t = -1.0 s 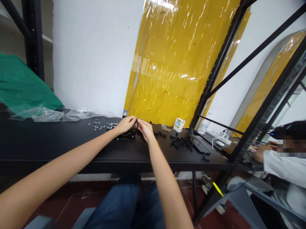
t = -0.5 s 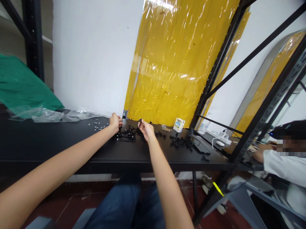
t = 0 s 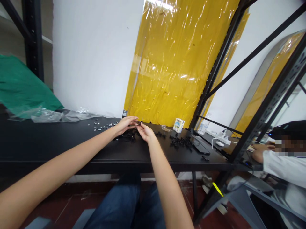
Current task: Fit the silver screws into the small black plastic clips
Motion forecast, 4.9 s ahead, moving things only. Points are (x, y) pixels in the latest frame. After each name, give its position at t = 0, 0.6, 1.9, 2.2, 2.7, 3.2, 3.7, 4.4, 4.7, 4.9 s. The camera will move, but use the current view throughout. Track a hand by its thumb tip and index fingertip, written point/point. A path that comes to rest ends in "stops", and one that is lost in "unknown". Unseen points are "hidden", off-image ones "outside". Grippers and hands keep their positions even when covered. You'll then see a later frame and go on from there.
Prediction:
small black plastic clip: (138, 123) (140, 128) (152, 123) (143, 120) (142, 122) hidden hidden hidden hidden hidden
small black plastic clip: hidden hidden hidden hidden hidden hidden hidden (135, 130) (139, 125) (138, 124)
left hand: (137, 118)/(138, 120) (132, 117)/(133, 120) (137, 116)/(139, 121) (142, 124)/(142, 123) (140, 124)/(141, 123) (140, 124)/(140, 122) (138, 133)/(145, 132) (135, 132)/(139, 132) (138, 125)/(140, 126) (139, 123)/(139, 123)
right hand: (141, 124)/(140, 122) (144, 119)/(138, 125) (154, 119)/(153, 118) (145, 117)/(145, 114) (144, 118)/(145, 115) (166, 124)/(166, 123) (150, 124)/(148, 121) (145, 127)/(142, 125) (142, 126)/(140, 124) (140, 124)/(139, 123)

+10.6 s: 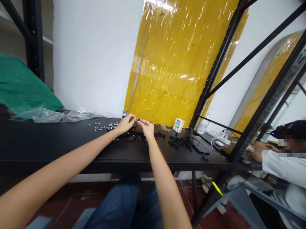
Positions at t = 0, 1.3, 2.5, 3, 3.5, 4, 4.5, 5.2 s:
left hand: (137, 119)/(136, 121) (137, 117)/(133, 125) (136, 117)/(132, 126) (137, 118)/(134, 123) (118, 109)/(121, 116) (137, 122)/(137, 124) (135, 116)/(136, 122) (128, 120)/(135, 119)

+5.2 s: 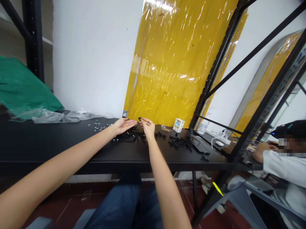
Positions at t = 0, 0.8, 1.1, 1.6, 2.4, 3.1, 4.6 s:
left hand: (128, 120)/(135, 119) (136, 135)/(136, 135) (134, 137)/(134, 136) (123, 121)/(125, 119) (129, 132)/(128, 133) (136, 121)/(134, 117) (138, 119)/(137, 120)
right hand: (142, 121)/(142, 119) (158, 119)/(156, 118) (157, 119)/(155, 118) (155, 118)/(153, 117) (141, 121)/(139, 120) (135, 124)/(135, 122) (135, 122)/(137, 121)

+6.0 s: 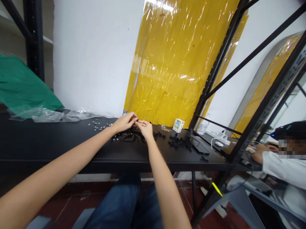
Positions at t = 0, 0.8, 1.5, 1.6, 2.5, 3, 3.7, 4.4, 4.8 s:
small black plastic clip: (137, 122) (140, 123) (138, 114) (136, 115) (131, 121) (131, 126) (131, 127) stops
small silver screw: hidden hidden hidden hidden (130, 120) (130, 123) (130, 126) (130, 126) (130, 130)
left hand: (137, 119)/(137, 119) (141, 121)/(137, 122) (137, 114)/(134, 115) (135, 115)/(133, 117) (126, 124)/(127, 124) (128, 126)/(129, 128) (131, 126)/(131, 129) (129, 126)/(127, 131) (132, 130)/(129, 131)
right hand: (135, 122)/(136, 122) (138, 124)/(140, 123) (135, 116)/(134, 114) (133, 117)/(132, 116) (130, 121)/(127, 124) (130, 128)/(128, 125) (131, 130)/(128, 128) (132, 129)/(131, 128) (133, 127)/(132, 129)

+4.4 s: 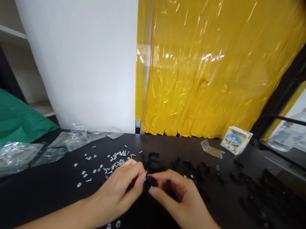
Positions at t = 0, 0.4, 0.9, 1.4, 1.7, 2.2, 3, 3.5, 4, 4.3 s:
small black plastic clip: (151, 182) (151, 185) (151, 181) (154, 176) (153, 177) (153, 174) (155, 172) hidden hidden hidden
small silver screw: (146, 173) (147, 189) (148, 175) (148, 171) (148, 172) (149, 172) (151, 171) hidden hidden hidden
left hand: (144, 177)/(141, 188) (152, 195)/(145, 194) (145, 177)/(142, 191) (120, 141)/(117, 156) (146, 177)/(139, 183) (146, 174)/(147, 172) (142, 173)/(149, 172) (136, 165)/(140, 181) (135, 167)/(138, 185) (138, 187)/(139, 193)
right hand: (151, 190)/(148, 180) (155, 187)/(152, 183) (153, 189)/(151, 181) (155, 184)/(154, 176) (156, 183)/(153, 176) (157, 184)/(155, 176) (168, 169)/(166, 170) (149, 215)/(137, 215) outside/(126, 207) (148, 218)/(141, 203)

